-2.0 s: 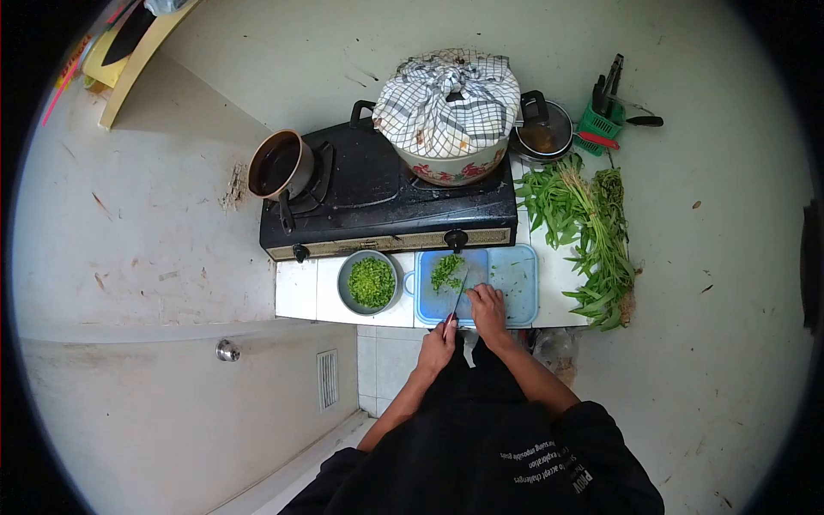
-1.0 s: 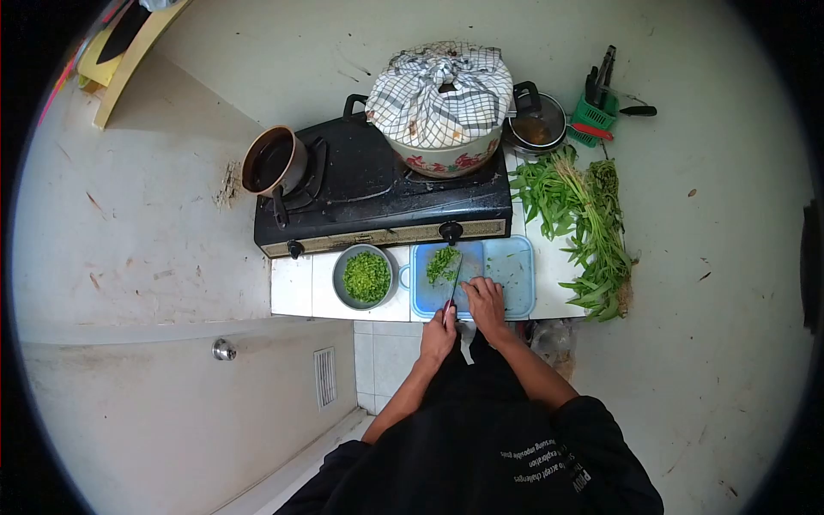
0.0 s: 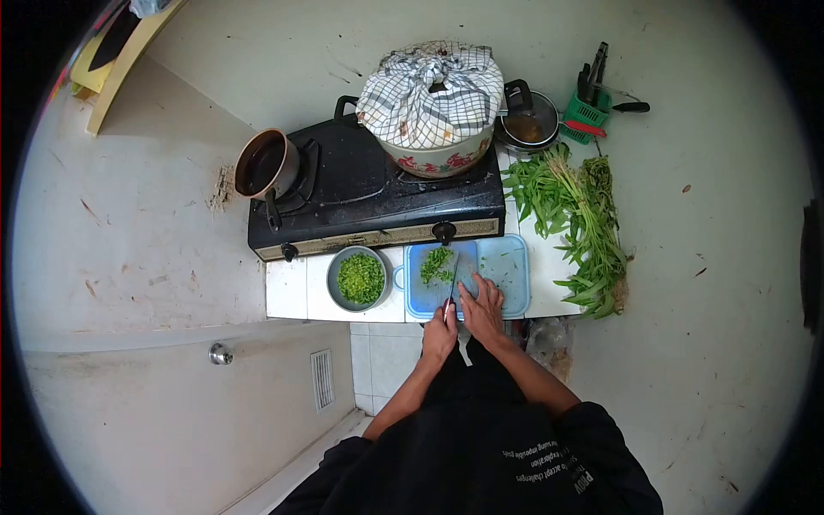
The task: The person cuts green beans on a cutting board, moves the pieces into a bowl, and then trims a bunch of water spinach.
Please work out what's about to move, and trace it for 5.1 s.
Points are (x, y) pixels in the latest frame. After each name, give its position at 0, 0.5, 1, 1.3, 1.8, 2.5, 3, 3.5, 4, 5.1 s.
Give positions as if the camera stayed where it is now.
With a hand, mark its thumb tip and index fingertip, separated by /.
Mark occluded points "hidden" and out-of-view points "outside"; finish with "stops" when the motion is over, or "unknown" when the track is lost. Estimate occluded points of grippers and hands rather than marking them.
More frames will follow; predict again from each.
red-handled kitchen knife: (452, 288) (456, 289) (457, 292) (456, 288) (455, 285) (458, 295) (446, 290) (438, 282) (412, 286) (402, 286)
left hand: (452, 307)/(448, 313) (454, 309)/(450, 315) (455, 313)/(452, 319) (456, 308)/(454, 314) (457, 302)/(453, 309) (458, 314)/(454, 321) (444, 310)/(439, 318) (435, 301)/(430, 309) (411, 303)/(409, 312) (400, 305)/(397, 310)
right hand: (464, 302)/(462, 285) (462, 305)/(463, 284) (461, 306)/(464, 285) (462, 305)/(465, 285) (463, 305)/(465, 284) (460, 304)/(465, 285) (466, 303)/(469, 285) (471, 298)/(472, 285) (440, 268)/(450, 246) (417, 276)/(424, 252)

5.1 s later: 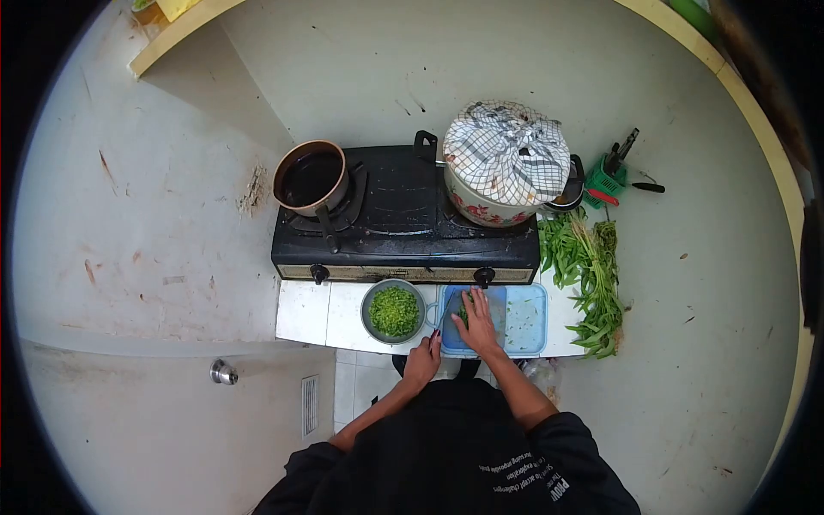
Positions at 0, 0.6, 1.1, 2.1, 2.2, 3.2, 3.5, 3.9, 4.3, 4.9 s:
red-handled kitchen knife: (440, 322) (450, 326) (453, 330) (442, 321) (447, 320) (470, 319) (450, 315) (462, 313) (459, 328) (449, 326)
small heap of chopped green beans: (463, 315) (468, 317) (487, 303) (389, 312) hidden hidden hidden hidden hidden hidden
left hand: (439, 340)/(431, 345) (447, 344)/(437, 350) (448, 348)/(438, 353) (434, 353)/(431, 352) (436, 353)/(433, 352) (460, 339)/(455, 345) (445, 334)/(436, 340) (453, 333)/(442, 334) (456, 346)/(442, 343) (445, 347)/(433, 348)
right hand: (457, 314)/(466, 292) (477, 316)/(467, 301) (493, 297)/(490, 288) (393, 316)/(383, 311) (395, 318)/(384, 311) (471, 333)/(465, 324) (491, 324)/(496, 308) (489, 318)/(497, 300) (475, 327)/(476, 311) (481, 318)/(484, 304)

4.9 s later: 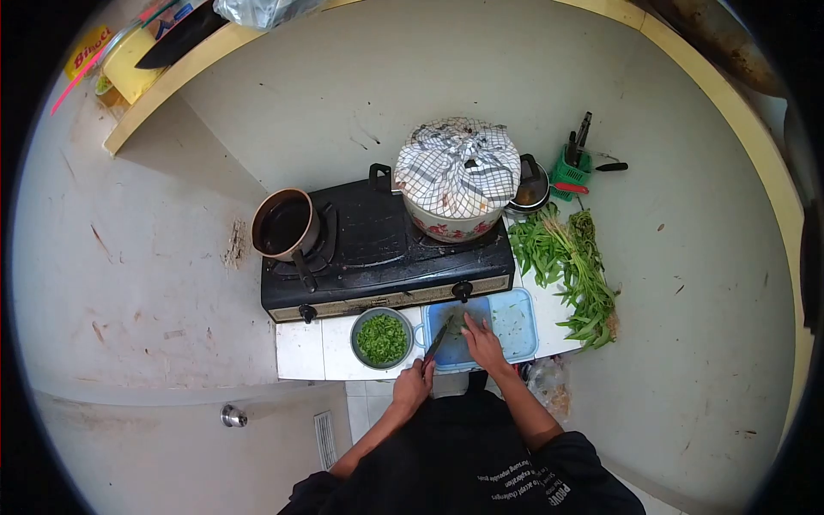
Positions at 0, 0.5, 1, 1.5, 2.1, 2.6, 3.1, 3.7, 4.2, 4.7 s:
red-handled kitchen knife: (435, 344) (446, 345) (446, 341) (435, 342) (429, 341) (436, 333) (463, 333) (471, 327) (476, 325) (504, 325)
bunch of water spinach: (579, 278) (579, 278) (579, 278) (579, 278) (579, 278) (579, 278) (579, 278) (579, 269) (585, 253) (545, 286)
left hand: (433, 365)/(423, 367) (440, 364)/(433, 366) (444, 356)/(441, 363) (434, 360)/(430, 366) (433, 367)/(428, 356) (430, 370)/(426, 366) (448, 357)/(440, 349) (455, 343)/(446, 333) (468, 338)/(461, 330) (526, 312)/(521, 306)
right hand: (465, 331)/(466, 317) (475, 330)/(477, 314) (468, 331)/(471, 313) (461, 346)/(447, 331) (386, 347)/(376, 339) (382, 349)/(379, 343) (504, 303)/(503, 298) (579, 272)/(588, 258) (583, 249)/(587, 243) (551, 279)/(537, 274)

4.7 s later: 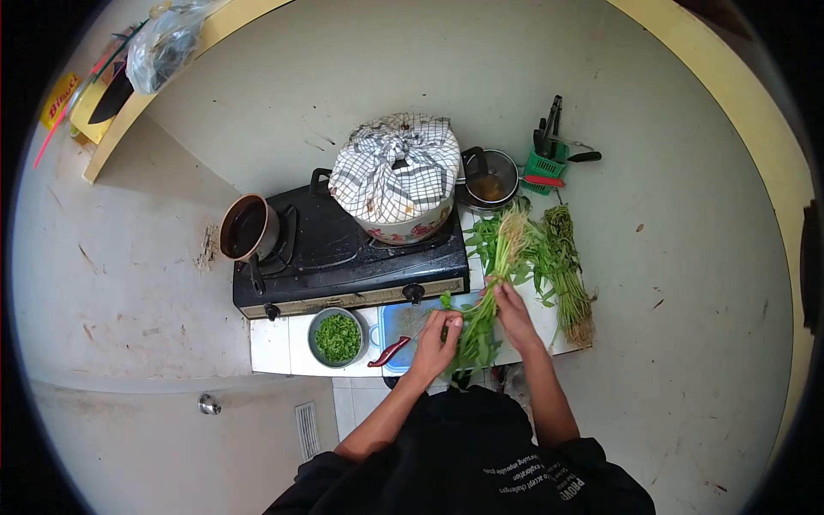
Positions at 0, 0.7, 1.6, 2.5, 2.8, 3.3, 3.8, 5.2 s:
bunch of water spinach: (492, 294) (459, 316) (462, 333) (474, 317) (522, 292) (555, 275) stops
single water spinach stalk: hidden hidden hidden (430, 367) (428, 364) (414, 341) (409, 324) (482, 348)
left hand: (460, 323)/(457, 316) (451, 335)/(444, 329) (442, 352)/(438, 352) (453, 353)/(444, 361) (445, 357)/(445, 364) (406, 321)/(411, 319) (366, 323)/(372, 325) (463, 327)/(459, 328)
right hand: (498, 286)/(485, 280) (460, 317)/(457, 314) (466, 321)/(465, 318) (476, 313)/(471, 312) (529, 282)/(524, 282) (556, 264)/(563, 256) (456, 354)/(453, 353) (479, 352)/(474, 354)

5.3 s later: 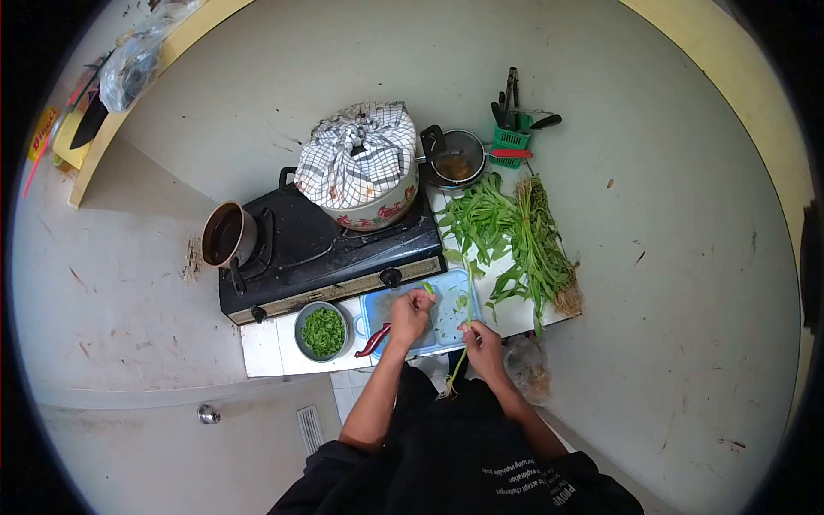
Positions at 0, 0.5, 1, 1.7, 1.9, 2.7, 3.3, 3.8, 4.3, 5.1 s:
single water spinach stalk: (469, 323) (468, 312) (462, 313) (480, 306) (483, 303) (481, 319) (474, 333) (479, 326) (469, 332) (472, 328)
left hand: (433, 298)/(429, 299) (458, 305)/(455, 297) (447, 301)/(454, 293) (431, 296)/(432, 292) (439, 290)/(433, 279) (460, 289)/(454, 278) (438, 290)/(440, 286) (442, 293)/(443, 274) (439, 294)/(437, 288) (419, 277)/(420, 265)
right hand: (465, 329)/(462, 328) (473, 324)/(472, 314) (472, 326)/(470, 316) (485, 320)/(485, 307) (491, 318)/(486, 310) (488, 329)/(474, 332) (478, 348)/(465, 350) (484, 343)/(476, 341) (478, 347)/(469, 349) (478, 346)/(474, 348)

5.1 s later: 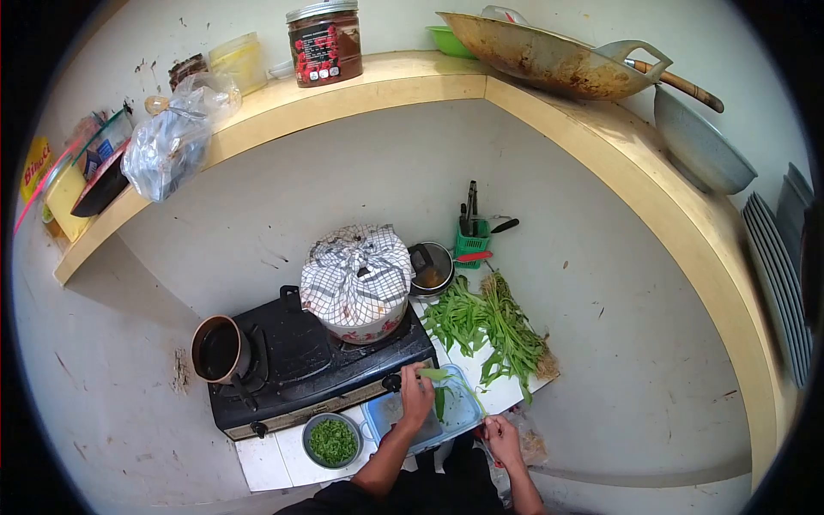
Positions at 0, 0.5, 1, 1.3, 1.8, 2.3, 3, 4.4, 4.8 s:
red-handled kitchen knife: (393, 427) (393, 427) (393, 427) (393, 427) (393, 427) hidden hidden (443, 415) (426, 432)
single water spinach stalk: (480, 407) (482, 411) (480, 413) (479, 412) (472, 419) (487, 406) (392, 445) (378, 436) (380, 442)
left hand: (425, 376)/(424, 366) (447, 388)/(444, 378) (443, 385)/(440, 381) (442, 386)/(439, 383) (435, 386)/(432, 385) (426, 381)/(428, 375) (396, 425)/(400, 428) (394, 424)/(394, 420) (401, 424)/(401, 420)
right hand: (488, 420)/(484, 424) (488, 422)/(484, 425) (488, 425)/(484, 428) (484, 424)/(482, 426) (477, 427)/(476, 429) (495, 411)/(492, 407) (401, 466)/(381, 460) (444, 437)/(449, 433) (433, 450)/(437, 444)

